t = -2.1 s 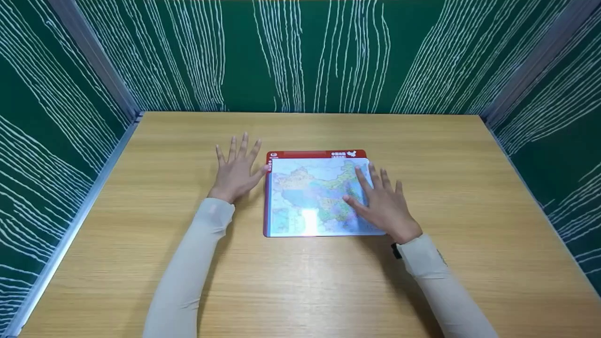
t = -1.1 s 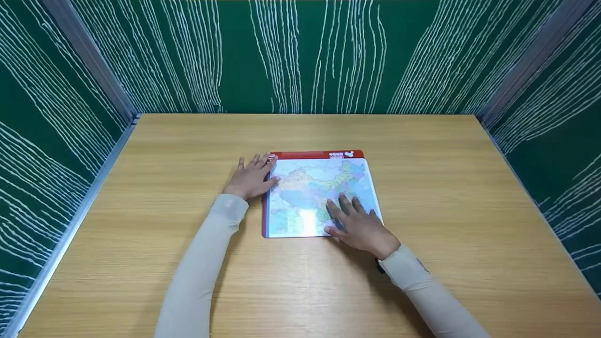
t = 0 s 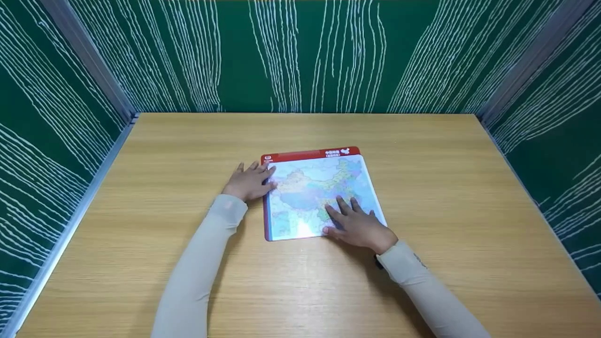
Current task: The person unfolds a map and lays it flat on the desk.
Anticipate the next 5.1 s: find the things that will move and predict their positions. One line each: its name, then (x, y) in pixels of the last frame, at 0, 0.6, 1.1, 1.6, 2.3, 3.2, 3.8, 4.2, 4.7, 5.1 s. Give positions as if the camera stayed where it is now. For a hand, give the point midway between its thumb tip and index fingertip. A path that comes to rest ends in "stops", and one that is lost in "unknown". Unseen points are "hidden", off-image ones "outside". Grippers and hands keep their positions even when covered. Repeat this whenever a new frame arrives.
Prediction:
right hand: (337, 216) (341, 213) (343, 210) (346, 207) (348, 203) (348, 202) (339, 207) (330, 214) (325, 216) (321, 218)

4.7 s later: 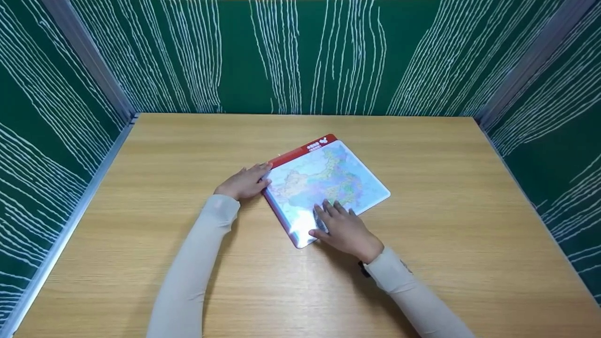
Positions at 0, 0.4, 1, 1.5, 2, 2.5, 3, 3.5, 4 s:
folding map with red border: (317, 188) (317, 187) (317, 187) (319, 183) (319, 180) (319, 179) (319, 177) stops
right hand: (324, 217) (321, 220) (324, 216) (329, 211) (331, 207) (332, 207) (334, 206) (335, 205) (338, 203)

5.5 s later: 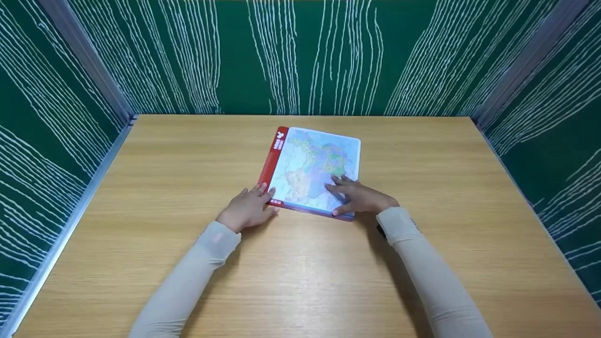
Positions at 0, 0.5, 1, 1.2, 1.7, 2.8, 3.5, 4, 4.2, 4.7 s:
left hand: (288, 199) (286, 190) (281, 184) (280, 185) (282, 185) (289, 195) unknown

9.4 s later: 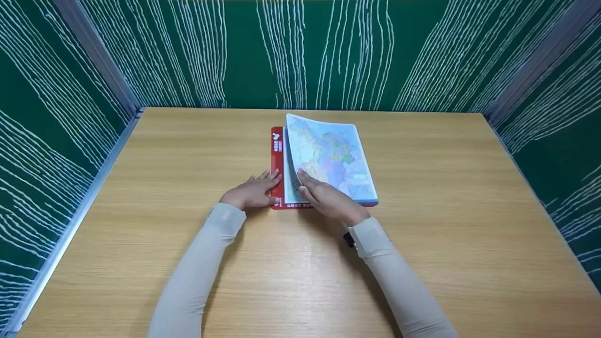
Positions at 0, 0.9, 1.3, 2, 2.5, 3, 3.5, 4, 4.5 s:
folding map with red border: (321, 164) (324, 163) (325, 161) (327, 160) (328, 160) (330, 160) stops
right hand: (309, 177) (322, 170) (330, 169) (339, 169) (344, 169) (347, 170) (353, 171) (357, 171) (360, 171)

